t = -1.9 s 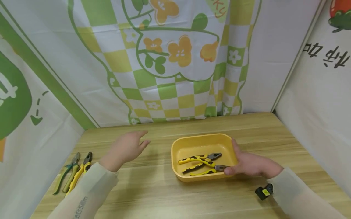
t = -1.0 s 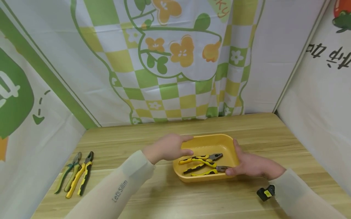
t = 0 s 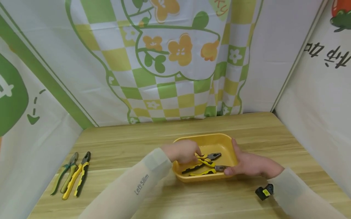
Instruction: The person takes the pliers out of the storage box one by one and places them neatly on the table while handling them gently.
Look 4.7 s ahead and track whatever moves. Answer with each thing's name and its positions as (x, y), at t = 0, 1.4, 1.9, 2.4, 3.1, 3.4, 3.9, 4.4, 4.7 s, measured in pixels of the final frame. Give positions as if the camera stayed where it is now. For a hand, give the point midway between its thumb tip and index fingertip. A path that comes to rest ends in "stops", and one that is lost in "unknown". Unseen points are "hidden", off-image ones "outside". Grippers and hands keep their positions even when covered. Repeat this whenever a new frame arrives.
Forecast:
yellow and black needle-nose pliers: (212, 168) (212, 168) (212, 157) (207, 133) (180, 123) (166, 121) (145, 135) (132, 158) (131, 159)
left hand: (194, 156) (192, 166) (189, 156) (186, 144) (169, 137) (159, 135) (134, 147) (118, 167) (118, 168)

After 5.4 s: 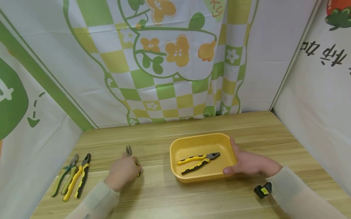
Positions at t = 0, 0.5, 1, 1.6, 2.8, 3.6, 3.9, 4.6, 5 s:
yellow and black needle-nose pliers: (129, 155) (124, 156) (114, 159) (102, 161) (97, 161) (94, 171) stops
left hand: (136, 165) (123, 169) (112, 172) (101, 177) (106, 174) (155, 139) (168, 137) (190, 144) (192, 151)

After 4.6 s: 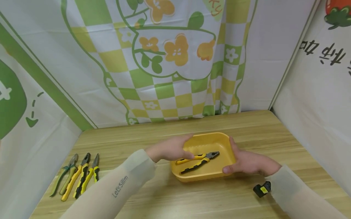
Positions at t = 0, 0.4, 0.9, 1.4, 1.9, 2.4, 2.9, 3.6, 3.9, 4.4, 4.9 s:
yellow and black combination pliers: (200, 159) (200, 159) (201, 159) (200, 159) (201, 160) (204, 161) (202, 156) (197, 143) (192, 139) (170, 131) (151, 137)
left hand: (189, 144) (191, 150) (187, 159) (178, 157) (177, 159) (180, 160) (180, 157) (174, 149) (169, 148) (150, 143) (134, 149)

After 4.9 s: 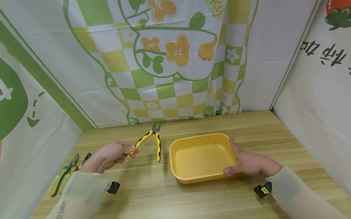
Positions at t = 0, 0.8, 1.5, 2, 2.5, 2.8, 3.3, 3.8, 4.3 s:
yellow and black combination pliers: (152, 137) (148, 156) (147, 158) (148, 156) (141, 157) (133, 158) (117, 160) (111, 161) (111, 161)
left hand: (135, 149) (129, 168) (136, 170) (152, 167) (137, 166) (130, 167) (116, 167) (109, 169) (109, 169)

